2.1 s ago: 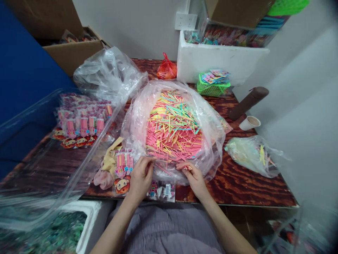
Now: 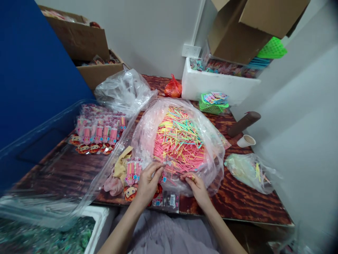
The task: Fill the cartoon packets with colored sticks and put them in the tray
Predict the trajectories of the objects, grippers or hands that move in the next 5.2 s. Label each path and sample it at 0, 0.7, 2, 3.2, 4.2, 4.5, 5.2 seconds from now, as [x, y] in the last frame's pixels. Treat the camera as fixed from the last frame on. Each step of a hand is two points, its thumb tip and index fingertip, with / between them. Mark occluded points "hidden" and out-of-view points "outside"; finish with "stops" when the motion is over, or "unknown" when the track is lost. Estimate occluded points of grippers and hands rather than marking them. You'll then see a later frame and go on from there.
cartoon packet: [160, 181] [163, 188] [131, 177] stops
bunch of colored sticks: [190, 178] [182, 158] [131, 172] stops
bunch of colored sticks: hidden hidden hidden hidden [181, 155] [185, 158] [185, 173]
left hand: [163, 169]/[167, 168] [166, 176]/[170, 177] [133, 171]/[132, 167] [164, 186]/[170, 183] [162, 176]/[167, 173] [164, 176]/[168, 173] [183, 194]/[186, 179]
right hand: [186, 177]/[184, 179] [182, 152]/[178, 152] [169, 176]/[165, 177] [175, 160]/[173, 158] [181, 155]/[178, 157] [181, 159]/[181, 161] [182, 178]/[178, 176]

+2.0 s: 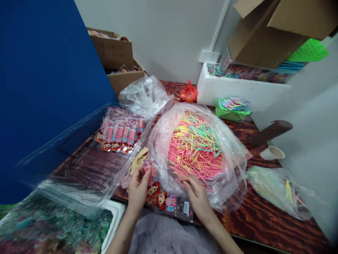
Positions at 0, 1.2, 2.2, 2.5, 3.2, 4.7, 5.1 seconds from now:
stack of empty cartoon packets: [172, 204] [172, 204] [172, 204] [172, 204] hidden [188, 181] [180, 185]
bunch of colored sticks: hidden hidden [196, 160] [201, 163] [200, 179] [206, 177] [206, 178]
left hand: [150, 171]/[148, 167] [179, 191]/[185, 188] [177, 180]/[182, 178] [179, 180]/[184, 178] [199, 202]/[203, 187] [180, 170]/[180, 177] [178, 174]/[178, 177]
right hand: [185, 180]/[180, 181] [189, 165]/[187, 163] [196, 161]/[193, 162] [198, 165]/[197, 167] [197, 184]/[193, 182] [206, 177]/[199, 175] [204, 178]/[198, 176]

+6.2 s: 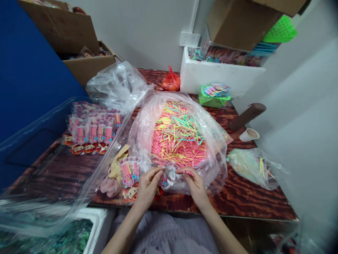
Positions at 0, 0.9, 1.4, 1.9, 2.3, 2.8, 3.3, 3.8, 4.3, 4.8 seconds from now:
cartoon packet: [161, 181] [163, 184] [138, 190] [131, 185] [133, 180] [132, 179] stops
bunch of colored sticks: [186, 172] [170, 174] [139, 183] [130, 178] [131, 170] stops
bunch of colored sticks: hidden hidden hidden hidden hidden [189, 154] [188, 165] [196, 164] [192, 178] [189, 174]
left hand: [162, 172]/[166, 171] [163, 178]/[165, 174] [135, 175]/[135, 173] [125, 169]/[125, 169] [125, 164]/[122, 156] [139, 172]/[135, 159] [182, 163]/[182, 150] [186, 168]/[184, 152] [182, 181]/[184, 167] [163, 174]/[164, 173]
right hand: [185, 172]/[180, 171] [170, 173]/[170, 158] [187, 166]/[185, 167] [192, 163]/[192, 166] [184, 165]/[183, 164] [189, 158]/[187, 159] [184, 168]/[183, 169] [195, 165]/[191, 167] [191, 177]/[187, 174] [188, 174]/[184, 174]

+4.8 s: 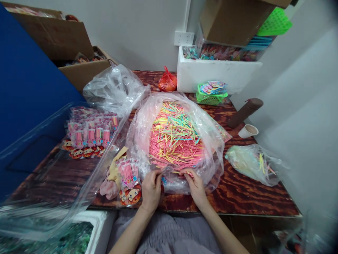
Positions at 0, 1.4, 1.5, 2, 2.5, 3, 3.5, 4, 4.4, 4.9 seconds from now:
cartoon packet: [161, 181] [156, 183] [156, 182] [154, 181] [157, 185] [156, 185] [154, 186] [153, 186] [166, 185] [143, 181]
bunch of colored sticks: [186, 173] [197, 159] [197, 161] [192, 168] [194, 160] [186, 163] [173, 155] [187, 158] [175, 169] [176, 169]
left hand: [161, 174]/[162, 173] [154, 170]/[155, 168] [154, 170]/[154, 170] [152, 169]/[154, 166] [156, 172]/[160, 171] [155, 173]/[159, 171] [153, 175]/[157, 175] [151, 175]/[155, 174] [166, 180]/[173, 180] [142, 168]/[144, 165]
right hand: [185, 173]/[181, 174] [195, 160]/[190, 157] [193, 161]/[189, 159] [186, 166]/[182, 164] [189, 160]/[186, 160] [185, 163]/[183, 166] [175, 160]/[171, 161] [181, 160]/[183, 162] [171, 178]/[170, 171] [171, 171]/[168, 172]

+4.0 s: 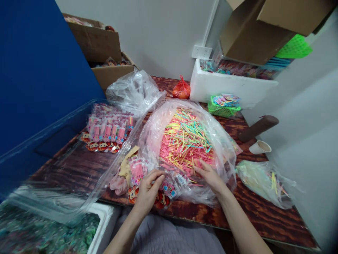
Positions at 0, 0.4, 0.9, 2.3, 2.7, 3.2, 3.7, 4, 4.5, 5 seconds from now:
cartoon packet: [164, 188] [179, 188] [157, 181] [165, 188] [162, 189] [165, 189] stops
bunch of colored sticks: [198, 165] [189, 175] [190, 173] [190, 157] [189, 159] [193, 164] [191, 169] stops
left hand: [163, 176]/[166, 176] [180, 183]/[185, 184] [155, 168]/[157, 166] [165, 178]/[168, 177] [163, 178]/[167, 177] [165, 178]/[169, 177] [165, 179]/[168, 178] [166, 179]/[169, 178] [165, 179]/[168, 178] [167, 180]/[171, 179]
right hand: [192, 167]/[194, 168] [183, 182]/[181, 175] [184, 175]/[180, 176] [185, 156]/[183, 157] [184, 158]/[184, 156] [189, 164]/[187, 165] [187, 168]/[182, 168] [187, 168]/[182, 168] [186, 169]/[181, 169] [187, 166]/[184, 165]

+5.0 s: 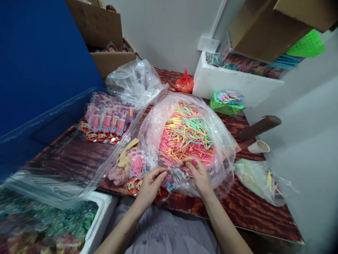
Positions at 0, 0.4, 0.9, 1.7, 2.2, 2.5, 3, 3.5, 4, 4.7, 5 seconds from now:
cartoon packet: [166, 183] [167, 185] [165, 188] [154, 190] [141, 173] [141, 168] [139, 170] stops
cartoon packet: hidden hidden hidden hidden [166, 184] [166, 184] [166, 184] [166, 184] [170, 184] [174, 184] [175, 182]
bunch of colored sticks: [191, 163] [185, 155] [186, 162] [156, 180] [140, 162] [139, 162] [138, 162] stops
bunch of colored sticks: hidden hidden hidden hidden hidden hidden [203, 158] [200, 165] [196, 171] [196, 174] [199, 175]
left hand: [167, 173]/[170, 172] [168, 172]/[171, 172] [169, 175]/[171, 175] [155, 174]/[156, 169] [136, 157]/[122, 146] [144, 162]/[135, 150] [153, 167]/[151, 157] [197, 171]/[195, 151] [187, 174]/[192, 161] [173, 175]/[175, 176] [171, 171]/[174, 165]
right hand: [187, 161]/[184, 160] [185, 148]/[180, 150] [186, 157]/[183, 160] [155, 182]/[150, 167] [203, 167]/[198, 164] [204, 166]/[202, 164] [203, 162]/[198, 162] [198, 166]/[195, 164] [197, 170]/[194, 169] [193, 174]/[190, 174] [195, 173]/[191, 173]

